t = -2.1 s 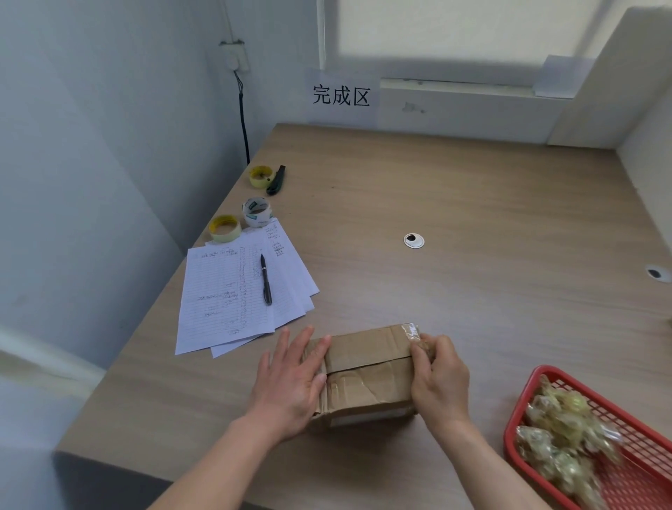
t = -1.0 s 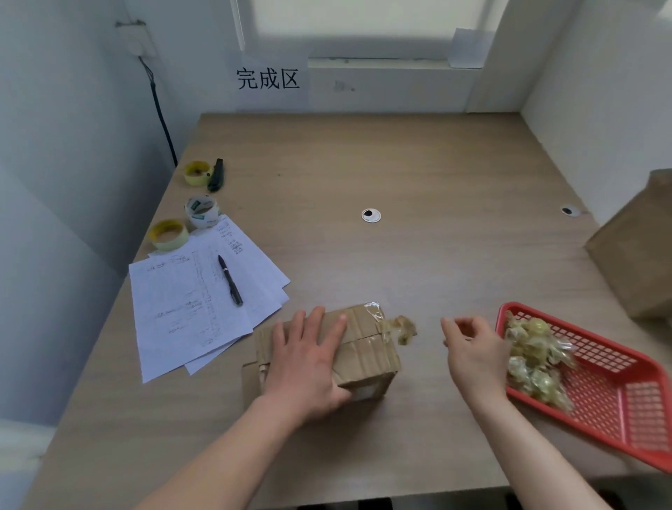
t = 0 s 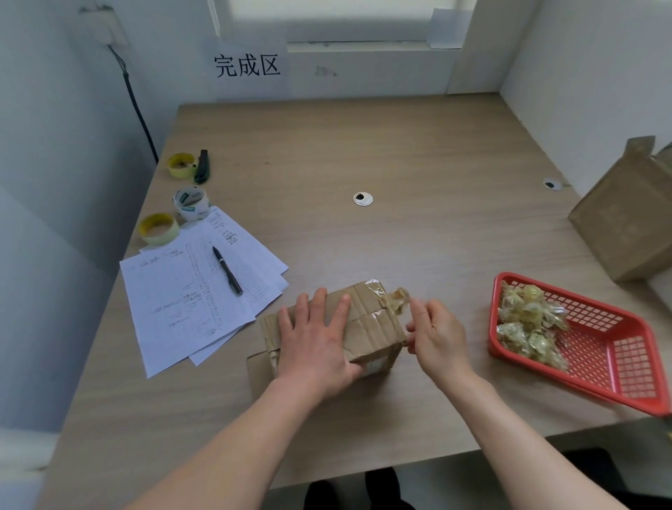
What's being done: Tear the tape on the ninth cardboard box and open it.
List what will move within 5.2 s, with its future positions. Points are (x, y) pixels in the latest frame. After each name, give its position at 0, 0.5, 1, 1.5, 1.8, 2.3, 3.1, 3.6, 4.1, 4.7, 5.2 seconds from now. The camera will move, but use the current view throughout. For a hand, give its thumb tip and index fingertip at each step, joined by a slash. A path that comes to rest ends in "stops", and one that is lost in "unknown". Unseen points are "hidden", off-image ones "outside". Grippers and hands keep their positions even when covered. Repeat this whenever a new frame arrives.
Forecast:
right hand: (409, 296)/(413, 326) (393, 319)/(399, 334) (415, 330)/(410, 355) (394, 353)/(394, 360) (394, 350)/(393, 358) (396, 351)/(394, 363) (397, 351)/(401, 361) (454, 272)/(466, 268) (381, 338)/(412, 346) (409, 302)/(419, 308) (395, 333)/(387, 301)

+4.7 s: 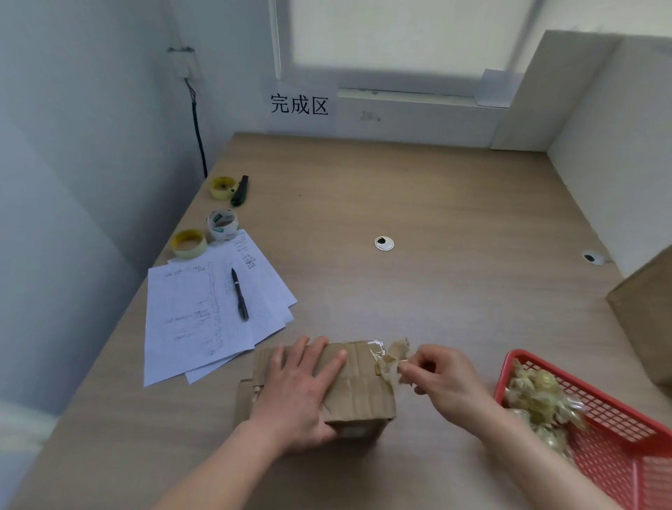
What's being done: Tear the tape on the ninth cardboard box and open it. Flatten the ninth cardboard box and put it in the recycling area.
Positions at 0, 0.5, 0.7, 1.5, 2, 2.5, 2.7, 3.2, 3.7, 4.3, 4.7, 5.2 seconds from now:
small brown cardboard box: (323, 389) (323, 390) (323, 392) (325, 392) (326, 392) (325, 393) (327, 393) (326, 391) (328, 391) (367, 370) (409, 377) (415, 377)
crumpled strip of packing tape: (396, 355) (392, 370) (386, 369) (395, 364) (390, 356) (390, 355) (390, 356) (395, 351) (397, 356) (464, 392) (574, 395) (526, 384)
left hand: (347, 424)/(343, 344) (339, 422)/(342, 343) (338, 424)/(342, 345) (339, 428)/(349, 358) (338, 431)/(348, 360) (339, 428)/(351, 358) (341, 433)/(349, 362) (339, 432)/(349, 364) (336, 438)/(350, 369) (373, 405)/(394, 342) (417, 413)/(440, 352) (420, 418)/(439, 357)
right hand: (402, 366)/(412, 375) (380, 397)/(380, 360) (384, 373)/(389, 371) (408, 333)/(406, 347) (398, 352)/(395, 346) (374, 382)/(382, 353) (391, 360)/(394, 364) (376, 363)/(384, 346) (395, 329)/(391, 333) (479, 338)/(462, 340) (552, 397)/(577, 383) (527, 399)/(523, 392)

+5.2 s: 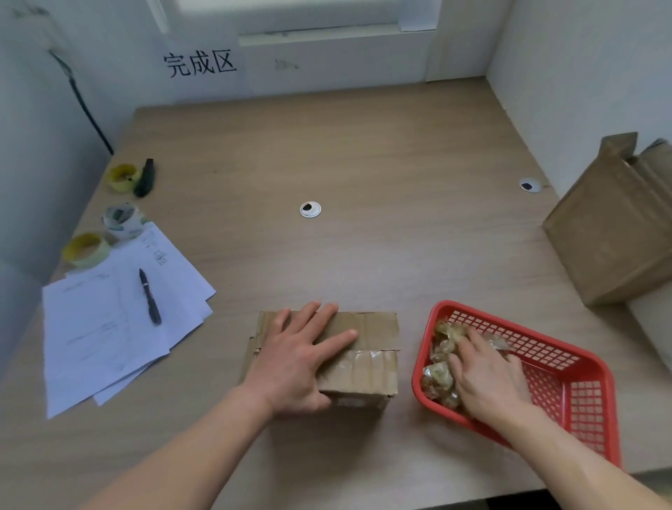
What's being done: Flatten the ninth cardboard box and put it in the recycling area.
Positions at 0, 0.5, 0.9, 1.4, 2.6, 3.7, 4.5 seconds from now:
small brown cardboard box: (327, 356) (326, 361) (322, 363) (318, 362) (279, 374) (241, 406) (268, 402)
crumpled strip of packing tape: (454, 336) (456, 349) (468, 350) hidden hidden hidden hidden
left hand: (333, 399)/(352, 329) (335, 402)/(345, 323) (278, 376)/(250, 319) (267, 376)/(255, 339) (261, 375)/(211, 321) (187, 498)/(199, 433) (244, 468)/(227, 407)
right hand: (454, 352)/(454, 344) (461, 347)/(477, 342) (499, 349)/(506, 349) (406, 336)/(412, 327) (295, 366)/(332, 333) (308, 400)/(327, 346) (272, 320)/(297, 320)

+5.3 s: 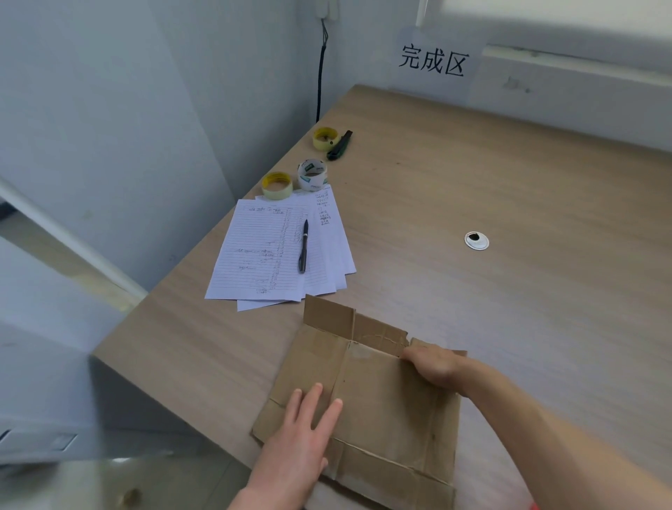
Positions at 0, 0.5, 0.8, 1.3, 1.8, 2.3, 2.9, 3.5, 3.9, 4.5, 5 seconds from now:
small brown cardboard box: (365, 405) (363, 407) (360, 405) (361, 414) (361, 409) (349, 434) outside outside outside outside outside
left hand: (326, 449)/(338, 390) (326, 456)/(340, 398) (337, 465)/(345, 406) (347, 461)/(357, 385) (372, 473)/(348, 409) (271, 474)/(253, 413) outside outside unknown
right hand: (406, 349)/(402, 365) (390, 350)/(400, 361) (408, 368)/(418, 336) (375, 401)/(387, 362) (382, 397)/(396, 366) (390, 448)/(433, 419) outside/(212, 439) outside outside outside outside

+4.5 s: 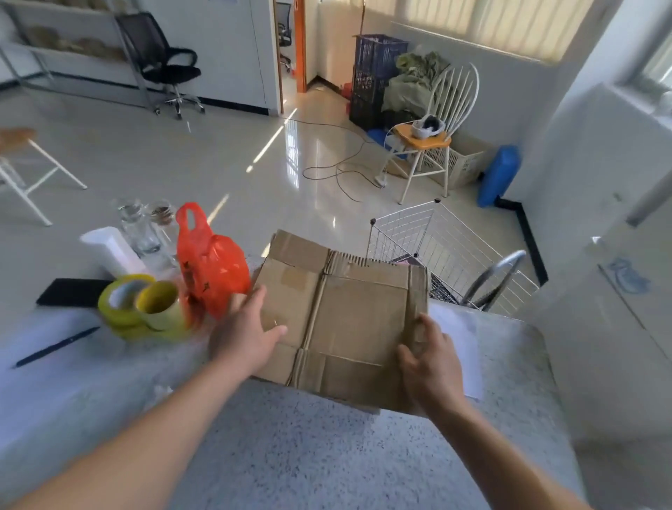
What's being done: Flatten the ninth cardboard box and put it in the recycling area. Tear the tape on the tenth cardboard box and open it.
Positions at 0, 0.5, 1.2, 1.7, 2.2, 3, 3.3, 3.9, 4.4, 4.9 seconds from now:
small brown cardboard box: (338, 324) (323, 331) (324, 323) (324, 323) hidden hidden hidden hidden hidden hidden
left hand: (284, 325)/(260, 284) (313, 356)/(312, 319) (377, 367)/(373, 333) outside unknown
right hand: (399, 348)/(411, 320) (345, 360)/(358, 330) (419, 383)/(429, 354) outside unknown

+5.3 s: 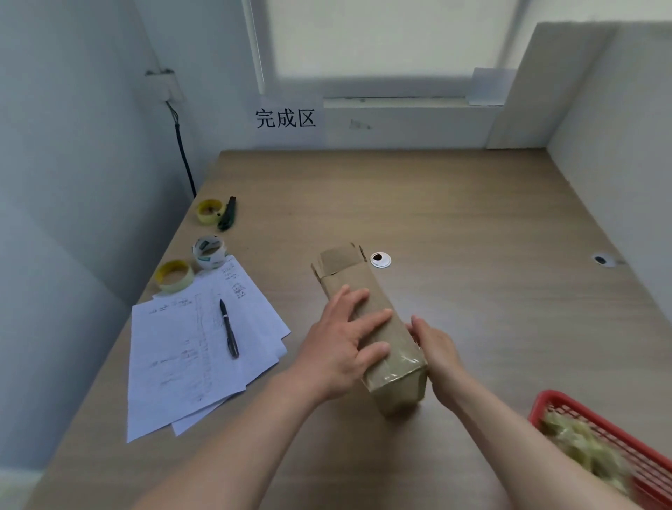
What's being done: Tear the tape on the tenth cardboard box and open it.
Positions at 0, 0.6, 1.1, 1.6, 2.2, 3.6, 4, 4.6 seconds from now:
slim cardboard box with printed logo: (373, 331) (399, 326) (394, 328) (394, 329) (395, 330) (401, 328) (401, 329) (395, 330)
left hand: (385, 340)/(388, 306) (405, 319)/(424, 296) (396, 319)/(417, 295) (396, 319)/(416, 297) (401, 318)/(420, 296) (405, 319)/(421, 295) (405, 320)/(421, 296) (422, 365)/(419, 299)
right hand: (413, 319)/(391, 335) (453, 344)/(447, 341) (452, 338)/(452, 345) (446, 358)/(452, 312) (430, 374)/(454, 399) (474, 354)/(468, 361) (440, 370)/(468, 378) (439, 372)/(458, 380)

